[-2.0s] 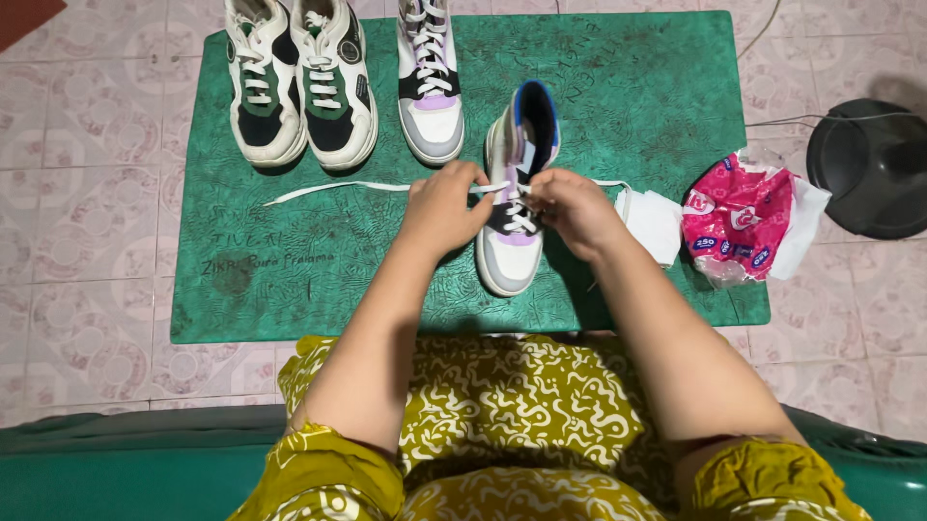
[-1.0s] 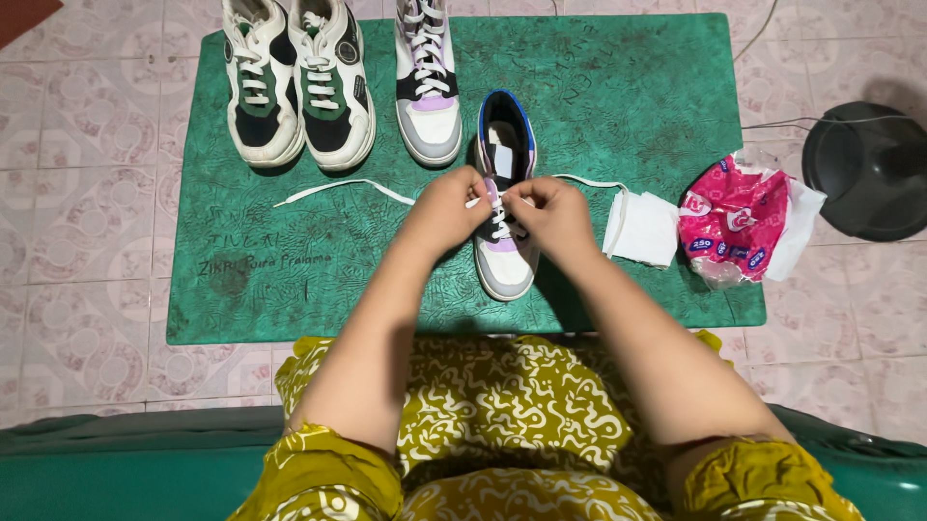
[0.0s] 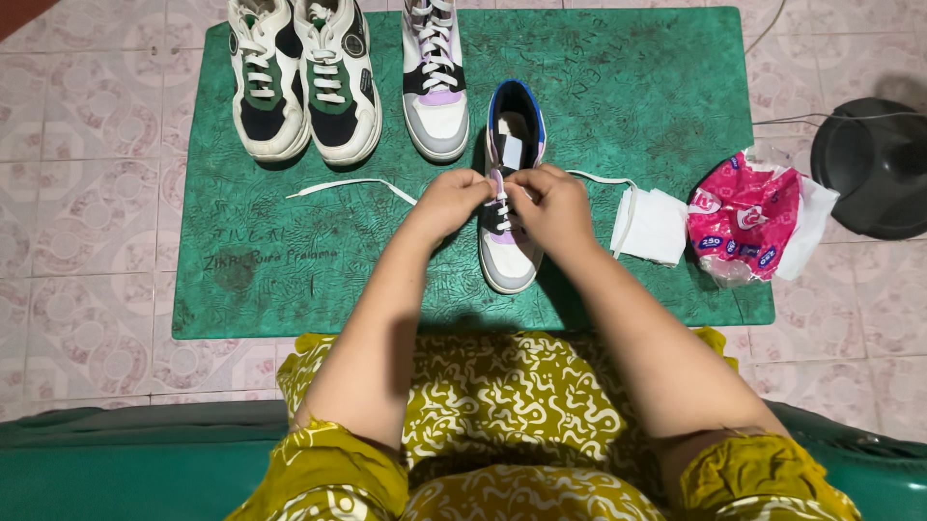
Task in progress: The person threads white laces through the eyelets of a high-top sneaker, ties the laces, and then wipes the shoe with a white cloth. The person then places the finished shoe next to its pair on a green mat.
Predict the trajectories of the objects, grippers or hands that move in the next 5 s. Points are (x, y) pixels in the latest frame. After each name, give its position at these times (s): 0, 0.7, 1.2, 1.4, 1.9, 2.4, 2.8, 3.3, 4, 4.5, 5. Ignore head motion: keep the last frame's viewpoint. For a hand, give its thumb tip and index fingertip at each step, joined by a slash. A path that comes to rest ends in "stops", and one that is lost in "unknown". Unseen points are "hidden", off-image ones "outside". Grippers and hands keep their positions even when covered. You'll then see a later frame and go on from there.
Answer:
white shoelace: (501, 198) (503, 194) (510, 193) (509, 195) (513, 195) (507, 192) (510, 197) (513, 202) (545, 187) (538, 188) (526, 220)
left hand: (495, 184)/(492, 197) (491, 186)/(486, 185) (472, 176)/(473, 173) (478, 181)/(470, 177) (500, 194)/(495, 165) (457, 143)/(459, 141) (510, 192)/(513, 182) (486, 176)/(499, 162) (509, 185)/(508, 178) (506, 182)/(496, 180) (500, 274)/(481, 261)
right hand: (509, 191)/(513, 182) (517, 190)/(513, 181) (546, 187)/(551, 173) (531, 196)/(541, 184) (562, 165)/(555, 177) (614, 143)/(613, 123) (531, 194)/(545, 169) (556, 179)/(542, 170) (776, 128)/(725, 127) (717, 118)/(693, 127) (609, 141)/(566, 155)

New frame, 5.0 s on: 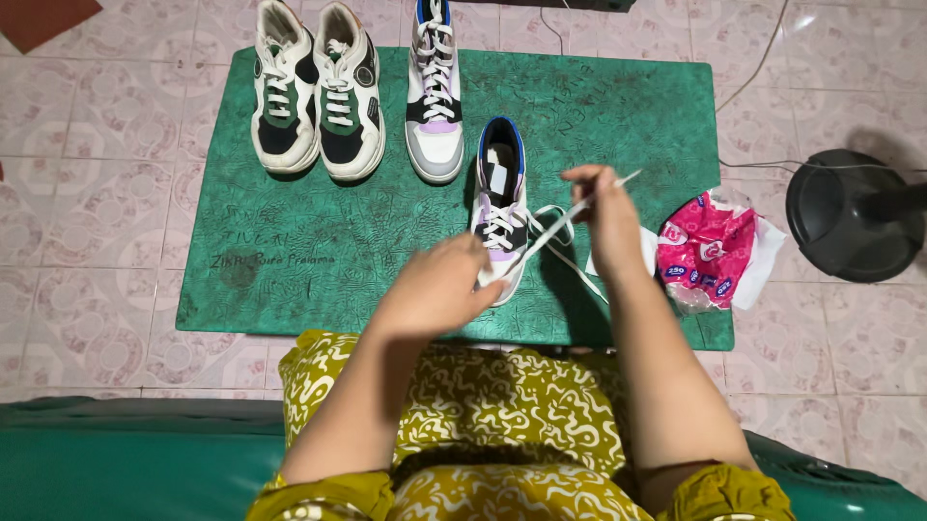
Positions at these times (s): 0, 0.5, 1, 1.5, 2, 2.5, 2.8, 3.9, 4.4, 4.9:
white shoelace: (527, 236) (513, 217) (514, 223) (515, 220) (521, 216) (525, 215) (534, 211) (529, 215) stops
left hand: (500, 286)/(483, 273) (519, 211)/(518, 212) (502, 201)/(500, 194) (510, 206)/(507, 198) (513, 203)/(515, 194) (519, 203)/(514, 196) (515, 211)/(504, 204) (474, 216)/(504, 194) (480, 219)/(506, 193) (485, 218)/(503, 193)
right hand: (609, 166)/(568, 177) (553, 189)/(529, 180) (565, 187)/(558, 179) (529, 208)/(527, 196) (536, 203)/(530, 194) (535, 197)/(540, 195) (608, 168)/(612, 169) (562, 201)/(565, 178) (591, 182)/(597, 184) (578, 185)/(586, 177)

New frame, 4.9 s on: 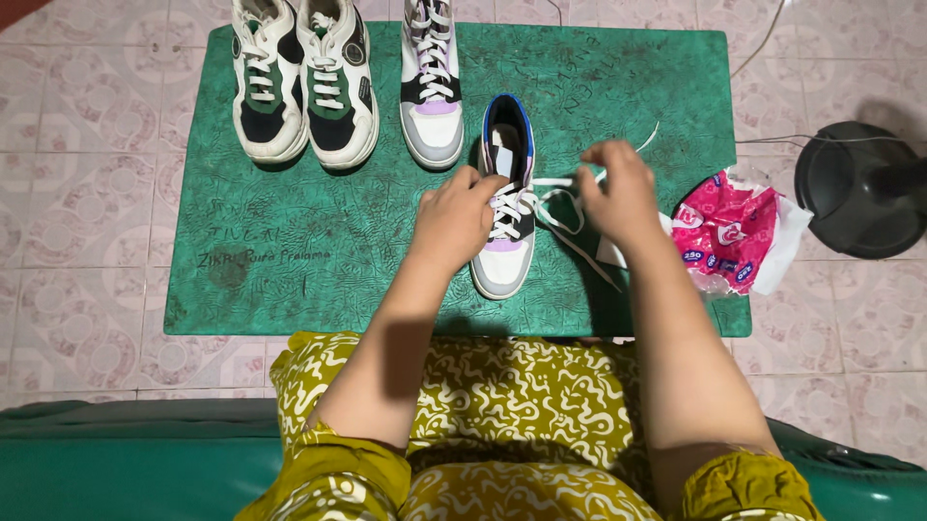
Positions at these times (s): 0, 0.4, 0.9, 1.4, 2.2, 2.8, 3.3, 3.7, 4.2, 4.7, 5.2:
white shoelace: (526, 200) (523, 205) (527, 202) (522, 208) (531, 200) (519, 191) (514, 192) (521, 218) (501, 204) stops
left hand: (485, 207)/(502, 181) (504, 202)/(513, 193) (515, 212)/(523, 203) (524, 216)/(526, 186) (518, 200)/(499, 189) (473, 166)/(455, 178) (451, 170)/(442, 157) (509, 227)/(504, 215) (485, 187)/(482, 176) (490, 183)/(485, 174) (457, 176)/(454, 173)
right hand: (579, 172)/(587, 164) (532, 220)/(544, 205) (534, 219)/(540, 207) (530, 208)/(529, 197) (615, 174)/(610, 164) (679, 182)/(713, 151) (737, 136)/(726, 127) (575, 158)/(578, 151) (516, 191)/(521, 184) (516, 188)/(510, 178) (513, 177)/(509, 164)

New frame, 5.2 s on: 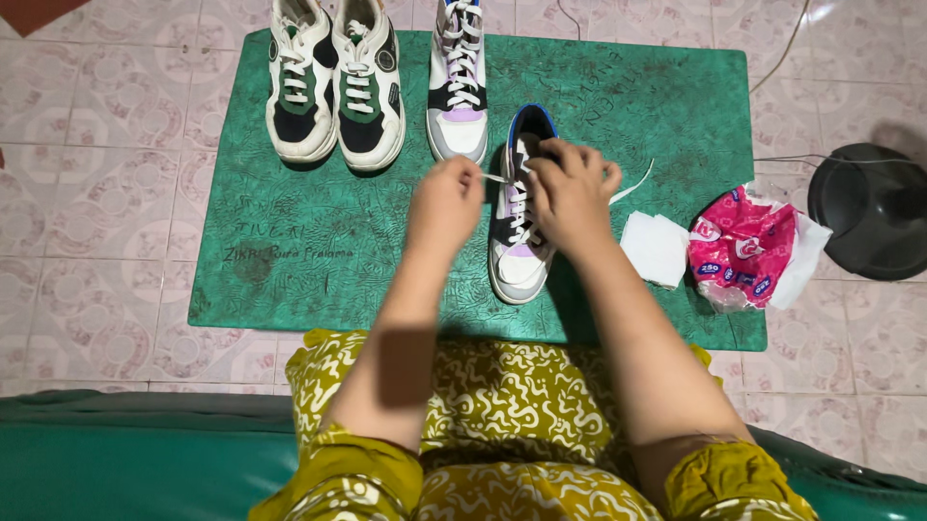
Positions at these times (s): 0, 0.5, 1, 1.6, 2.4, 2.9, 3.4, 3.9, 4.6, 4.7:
left hand: (477, 177)/(474, 174) (182, 152)/(193, 150) (107, 192)/(121, 180) (504, 190)/(501, 168) (508, 185)/(500, 176) (502, 182)/(495, 176) (496, 172)/(499, 199) (500, 173)/(505, 187) stops
right hand: (532, 180)/(529, 167) (558, 166)/(543, 157) (557, 173)/(543, 162) (525, 194)/(534, 184) (529, 191)/(528, 175) (523, 185)/(532, 182) (525, 189)/(534, 183) (527, 190)/(534, 183) (519, 188)/(526, 185) (517, 192)/(525, 185)

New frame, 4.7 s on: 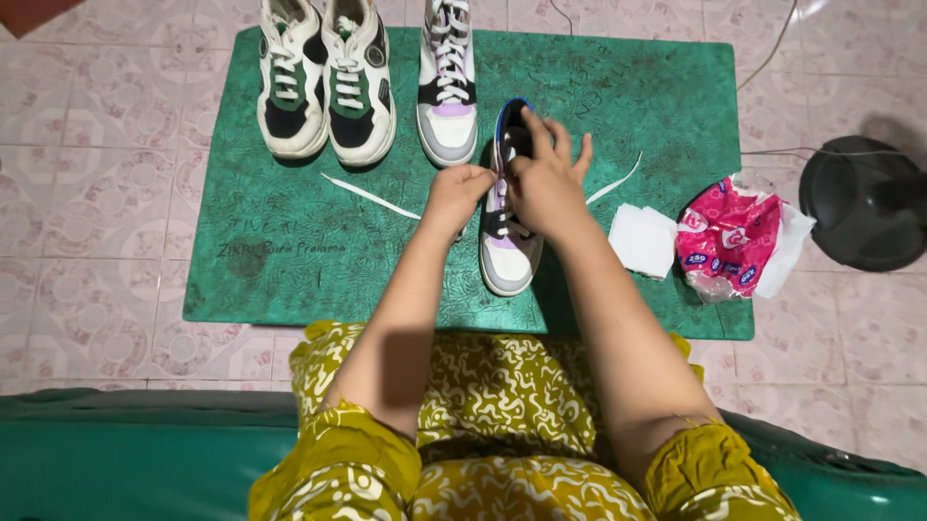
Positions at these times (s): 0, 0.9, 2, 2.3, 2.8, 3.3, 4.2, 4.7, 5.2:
white shoelace: (501, 198) (507, 193) (517, 200) (516, 200) (516, 201) (516, 200) (521, 200) (537, 192) (541, 192)
left hand: (494, 176)/(497, 182) (500, 179)/(501, 175) (489, 173)/(481, 177) (486, 178)/(484, 182) (487, 179)/(476, 184) (484, 185)/(477, 187) (513, 161)/(520, 149) (523, 190)/(526, 182) (515, 198)/(504, 195)
right hand: (508, 189)/(516, 182) (518, 179)/(524, 177) (563, 176)/(560, 161) (551, 179)/(552, 188) (555, 171)/(554, 185) (564, 161)/(577, 185) (539, 183)/(542, 170) (761, 135)/(748, 133) (744, 138)/(729, 126)

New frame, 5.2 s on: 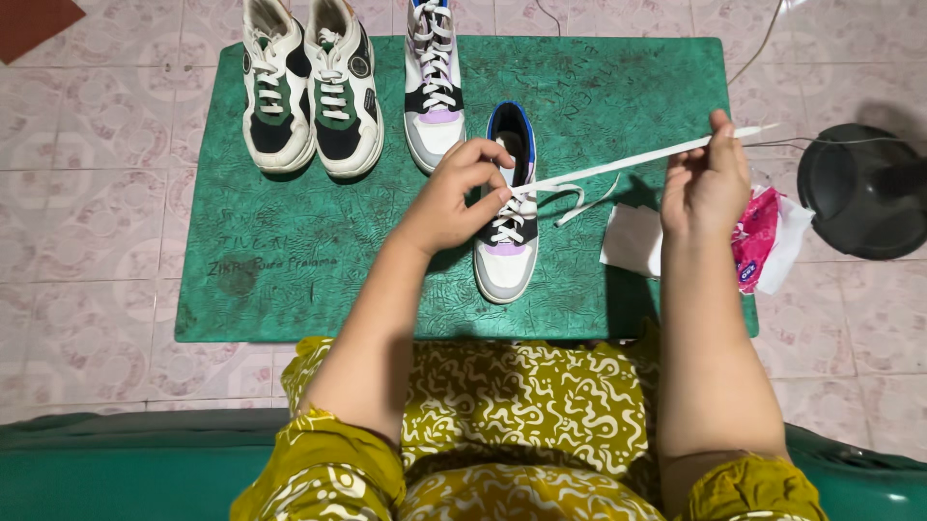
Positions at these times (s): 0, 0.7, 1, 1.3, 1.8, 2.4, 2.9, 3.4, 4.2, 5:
white shoelace: (532, 191) (514, 187) (508, 197) (516, 202) (514, 196) (512, 200) (515, 200) (514, 201) (520, 197) (521, 196)
left hand: (506, 198)/(495, 196) (452, 170)/(450, 193) (487, 162)/(483, 155) (506, 171)/(501, 144) (517, 182)/(512, 175) (509, 181)/(508, 175) (516, 175)/(517, 172) stops
right hand: (732, 127)/(717, 116) (638, 130)/(630, 127) (554, 172)/(558, 162) (523, 187)/(526, 183) (571, 156)/(554, 155) (533, 186)/(530, 175) (537, 179)/(537, 172) (526, 187)/(539, 177) (546, 180)/(545, 183) (543, 180)/(542, 183)

